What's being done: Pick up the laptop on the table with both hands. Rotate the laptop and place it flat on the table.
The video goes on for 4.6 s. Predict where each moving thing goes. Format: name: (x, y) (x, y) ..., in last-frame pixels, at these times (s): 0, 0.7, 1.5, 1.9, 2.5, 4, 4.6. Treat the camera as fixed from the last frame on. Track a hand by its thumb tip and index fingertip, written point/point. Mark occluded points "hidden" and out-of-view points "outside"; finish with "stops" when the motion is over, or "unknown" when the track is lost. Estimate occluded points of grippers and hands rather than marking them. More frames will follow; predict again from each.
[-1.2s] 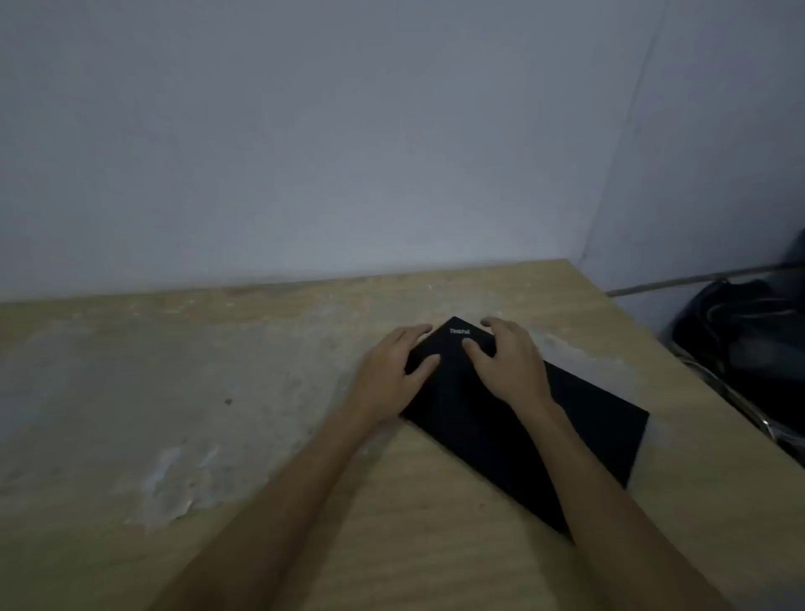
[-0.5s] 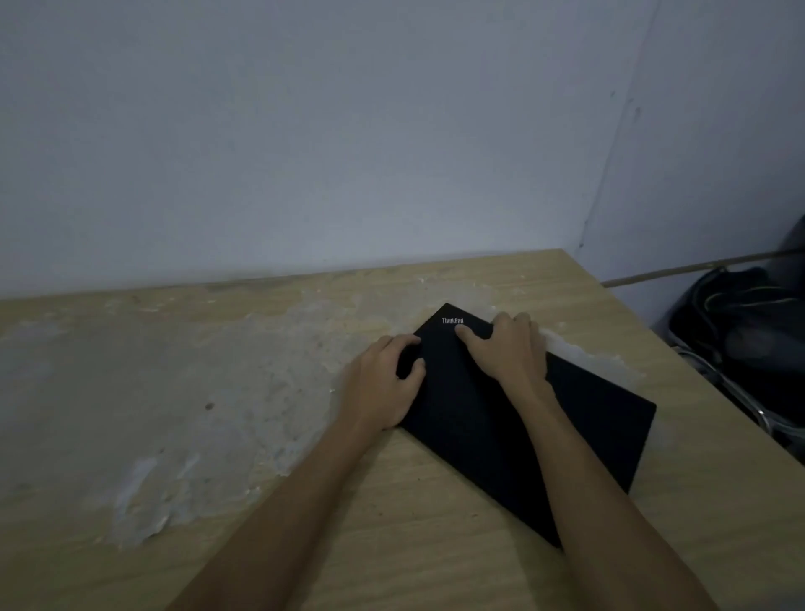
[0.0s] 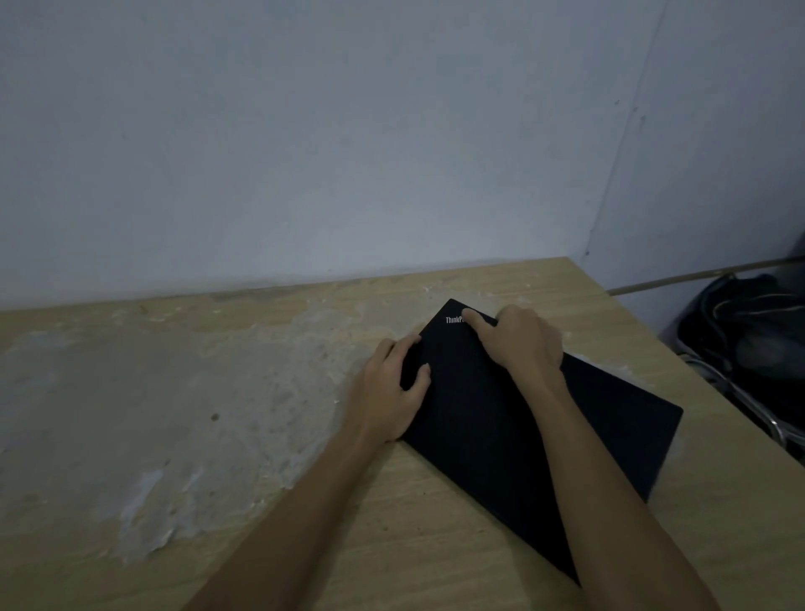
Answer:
black ThinkPad laptop: (528, 416) (440, 365) (328, 311) (317, 305) (336, 213) (300, 287) (336, 323)
left hand: (425, 362)/(418, 335) (321, 273)/(300, 261) (223, 235)/(245, 237) (215, 230)/(232, 231) (240, 244)/(235, 251) (209, 286)/(209, 286) (254, 304)/(247, 302)
right hand: (467, 308)/(503, 343) (440, 232)/(454, 280) (364, 204)/(363, 232) (362, 262)/(361, 260) (390, 214)/(394, 214) (387, 236)/(389, 247) (400, 278)/(409, 294)

